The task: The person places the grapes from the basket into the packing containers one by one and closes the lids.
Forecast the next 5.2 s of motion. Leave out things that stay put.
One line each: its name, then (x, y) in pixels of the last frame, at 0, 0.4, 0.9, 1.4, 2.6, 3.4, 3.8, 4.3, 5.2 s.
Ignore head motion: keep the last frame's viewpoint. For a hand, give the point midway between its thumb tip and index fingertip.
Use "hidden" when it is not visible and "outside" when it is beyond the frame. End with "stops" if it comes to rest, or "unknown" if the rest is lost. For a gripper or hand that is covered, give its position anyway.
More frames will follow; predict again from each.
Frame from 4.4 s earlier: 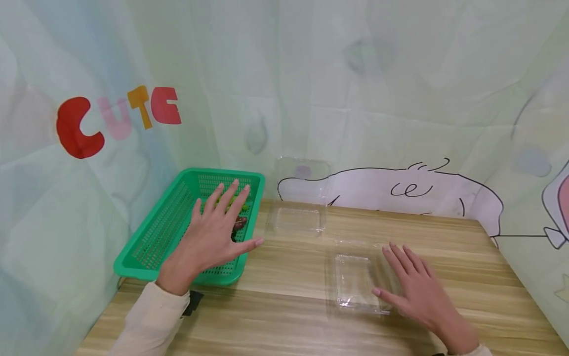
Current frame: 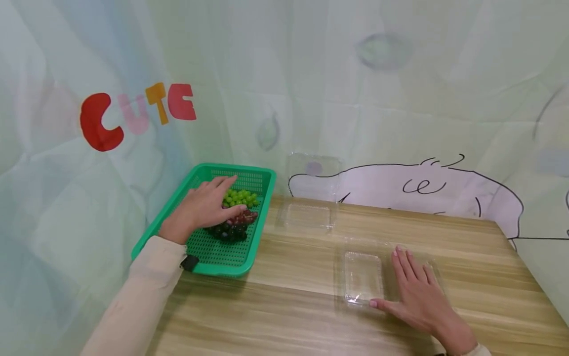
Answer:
left hand: (231, 192) (230, 193) (231, 191) (224, 197) (206, 226) (212, 226) (213, 232) stops

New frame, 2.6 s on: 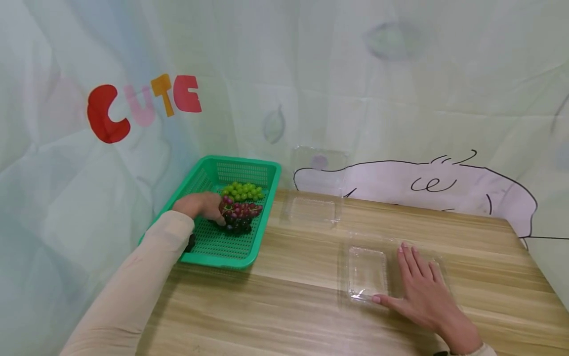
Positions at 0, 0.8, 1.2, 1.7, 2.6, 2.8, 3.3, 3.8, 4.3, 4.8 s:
bunch of black grapes: (235, 226) (235, 226) (235, 226) (235, 226) (236, 225) (236, 224) (240, 220) (246, 216) stops
left hand: (212, 220) (217, 219) (218, 225) (219, 230) (216, 226) (217, 226) (220, 219) (229, 208) (234, 207) (236, 208)

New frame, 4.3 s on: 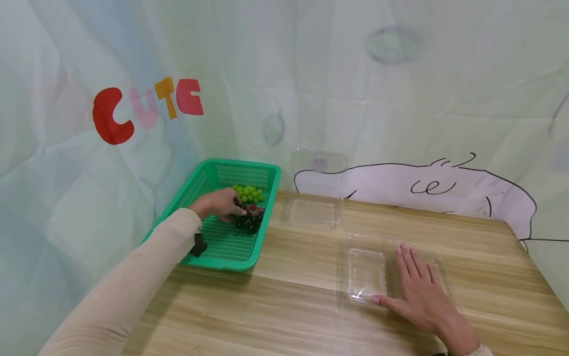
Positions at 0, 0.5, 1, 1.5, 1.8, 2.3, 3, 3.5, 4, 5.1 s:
bunch of black grapes: (247, 219) (248, 218) (248, 218) (248, 217) (249, 217) (247, 216) (241, 210) (236, 200) (235, 193) (248, 187)
left hand: (235, 210) (237, 211) (236, 212) (237, 209) (239, 207) (236, 203) (226, 196) (220, 186) (219, 181) (234, 174)

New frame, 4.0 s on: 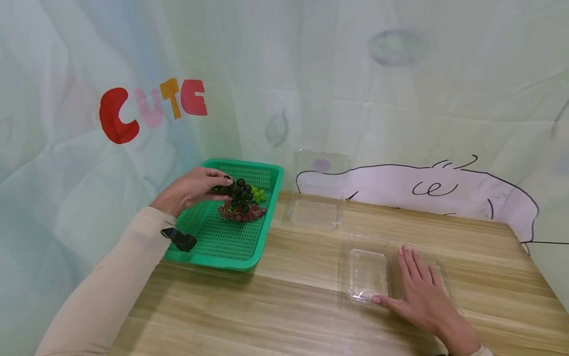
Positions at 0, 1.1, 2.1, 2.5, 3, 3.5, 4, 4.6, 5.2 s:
bunch of black grapes: (237, 193) (251, 186) (265, 192) (273, 197) (288, 203) (300, 209) (311, 213) (324, 221) (335, 228)
left hand: (222, 181) (237, 173) (251, 177) (259, 181) (275, 187) (287, 193) (299, 198) (314, 204) (326, 213)

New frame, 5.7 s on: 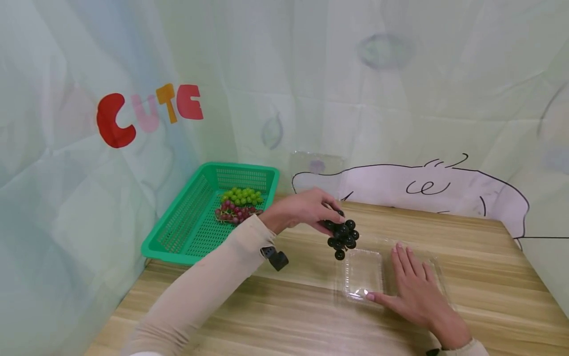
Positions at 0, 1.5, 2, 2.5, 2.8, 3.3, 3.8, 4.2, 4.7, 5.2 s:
bunch of black grapes: (342, 236) (366, 259) (371, 268) (377, 273) (379, 275) (378, 277) (379, 278) (379, 277) stops
left hand: (332, 221) (356, 245) (363, 252) (368, 259) (370, 261) (370, 265) (371, 265) (371, 262) (368, 256) (368, 255)

